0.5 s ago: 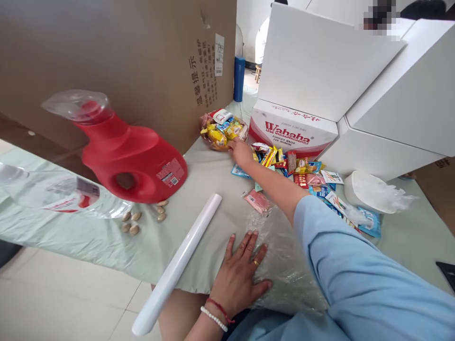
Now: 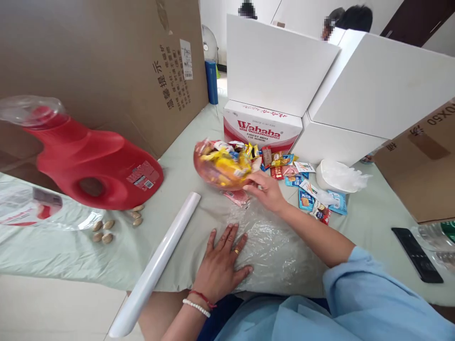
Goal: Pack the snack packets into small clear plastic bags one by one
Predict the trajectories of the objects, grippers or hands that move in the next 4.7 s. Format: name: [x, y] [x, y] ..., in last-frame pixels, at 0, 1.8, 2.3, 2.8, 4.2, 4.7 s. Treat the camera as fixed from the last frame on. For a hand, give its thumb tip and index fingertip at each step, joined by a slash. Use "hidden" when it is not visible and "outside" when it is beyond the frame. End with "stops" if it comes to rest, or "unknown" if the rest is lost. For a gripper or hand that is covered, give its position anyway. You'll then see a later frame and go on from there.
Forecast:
pink translucent bowl: [222, 169] [387, 190] [366, 164] [376, 162] stops
blue biscuit packet: [313, 227] [313, 227] [313, 227] [313, 227] [313, 227] [301, 218]
red and white snack packet: [321, 212] [321, 212] [321, 212] [321, 212] [321, 212] [305, 201]
right hand: [244, 186]/[244, 182] [385, 202]/[382, 205] [364, 170]/[363, 170] [382, 180]/[373, 179] [348, 164]/[343, 161] [310, 216]/[305, 200]

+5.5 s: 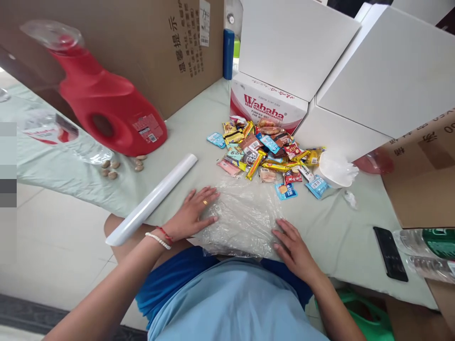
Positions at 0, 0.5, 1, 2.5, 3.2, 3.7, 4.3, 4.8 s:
small pink snack packet: [268, 175] [268, 175] [264, 176] [247, 211] [247, 211] hidden hidden hidden
light blue snack packet: [316, 187] [316, 187] [316, 187] [316, 187] [308, 197] [241, 213] [244, 215] [250, 210]
left hand: [216, 216]/[219, 196] [230, 202]/[230, 188] [229, 206]/[228, 188] stops
right hand: [275, 245]/[268, 229] [251, 254]/[243, 236] [268, 182]/[264, 170] [280, 201]/[277, 189] [314, 197]/[311, 190] [248, 202]/[243, 199] [240, 228]/[236, 208] [245, 224]/[239, 204]

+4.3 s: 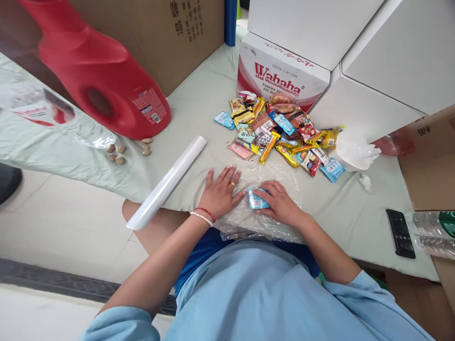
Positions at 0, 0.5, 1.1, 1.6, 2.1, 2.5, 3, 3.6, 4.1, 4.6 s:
clear plastic sheet: [256, 206] [256, 206] [256, 206] [259, 199] [255, 189] [264, 188] [265, 189] [264, 194] [268, 195] [275, 199]
light blue snack packet: [259, 199] [266, 195] [259, 194] [263, 195] stops
left hand: [245, 192]/[243, 172] [245, 192]/[242, 173] [229, 204]/[242, 193] [226, 218]/[230, 219] [218, 185]/[216, 181] [259, 201]/[266, 195] [261, 196]/[266, 189] [260, 194]/[260, 184] [258, 198]/[266, 197] [259, 201]/[268, 199]
right hand: [256, 212]/[251, 192] [262, 207]/[256, 188] [262, 208]/[256, 187] [289, 232]/[281, 227] [282, 190]/[281, 191] [277, 173]/[274, 166] [270, 175]/[268, 176] [269, 205]/[264, 208] [281, 201]/[277, 194] [293, 209]/[285, 209]

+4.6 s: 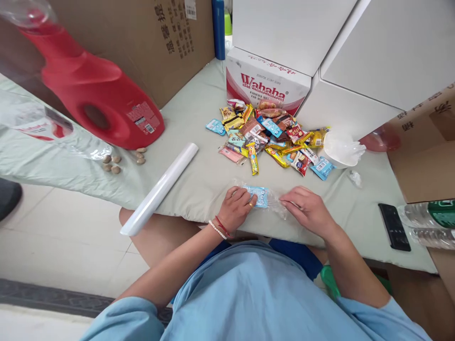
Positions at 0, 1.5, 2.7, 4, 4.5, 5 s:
clear plastic sheet: [263, 198] [255, 200] [244, 196] [399, 141] hidden hidden
light blue snack packet: [258, 196] [253, 201] [243, 196] [399, 145] hidden hidden
left hand: [250, 201]/[258, 199] [248, 195]/[250, 196] [240, 202]/[238, 195] unknown
right hand: [280, 207]/[273, 207] [256, 204]/[245, 204] [250, 189]/[248, 191] [412, 141]/[416, 136] [376, 123]/[380, 125] [356, 183]/[356, 182]

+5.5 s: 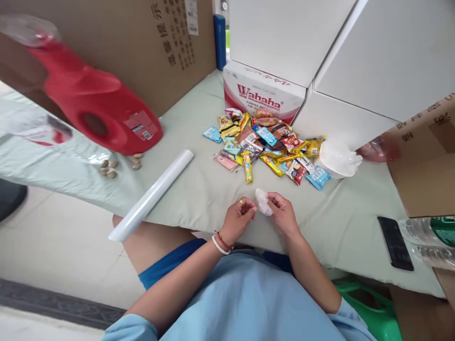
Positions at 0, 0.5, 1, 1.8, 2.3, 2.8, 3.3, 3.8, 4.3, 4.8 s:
crumpled clear plastic sheet: [263, 201] [252, 206] [247, 203] [258, 201] [266, 212] [261, 203] [258, 210] [258, 211] [265, 210] [253, 194]
left hand: [259, 206]/[254, 208] [243, 200]/[242, 207] [244, 196]/[241, 206] [241, 194]/[237, 200] [248, 199]/[240, 195] [250, 202]/[246, 207] [249, 212]/[248, 209] [226, 200]/[229, 203] [250, 192]/[250, 195] [218, 187]/[216, 192]
right hand: [262, 198]/[261, 197] [265, 201]/[263, 198] [254, 208]/[253, 209] [275, 211]/[276, 212] [269, 216]/[269, 217] [280, 207]/[279, 208] [278, 199]/[283, 189] [279, 200]/[280, 201] [284, 202]/[285, 203] [298, 201]/[298, 200]

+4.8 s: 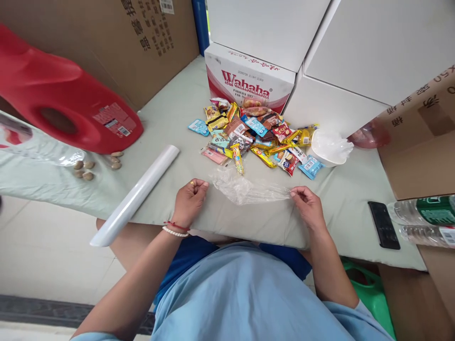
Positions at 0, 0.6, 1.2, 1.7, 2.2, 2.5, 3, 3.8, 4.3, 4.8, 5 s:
crumpled clear plastic sheet: [245, 189] [256, 200] [244, 199] [250, 196] [254, 211] [253, 219] [237, 209] [239, 213] [233, 220] stops
black and white snack packet: [242, 142] [242, 142] [242, 142] [242, 142] [242, 142] [242, 142] [242, 142] [242, 142] [247, 146] [242, 201] [244, 205]
left hand: [208, 183]/[207, 189] [218, 190]/[228, 190] [233, 186]/[226, 194] [215, 182]/[211, 182] [237, 187]/[221, 170] [243, 189]/[239, 171] [187, 172]/[180, 166] [223, 197]/[221, 178] stops
right hand: [291, 193]/[291, 193] [300, 219]/[297, 218] [252, 196]/[247, 193] [289, 217]/[284, 217] [246, 255]/[234, 255] [281, 211]/[269, 207] [258, 202]/[257, 188] [283, 204]/[276, 201] [249, 148]/[251, 145] [252, 193]/[254, 200] [254, 202]/[249, 206]

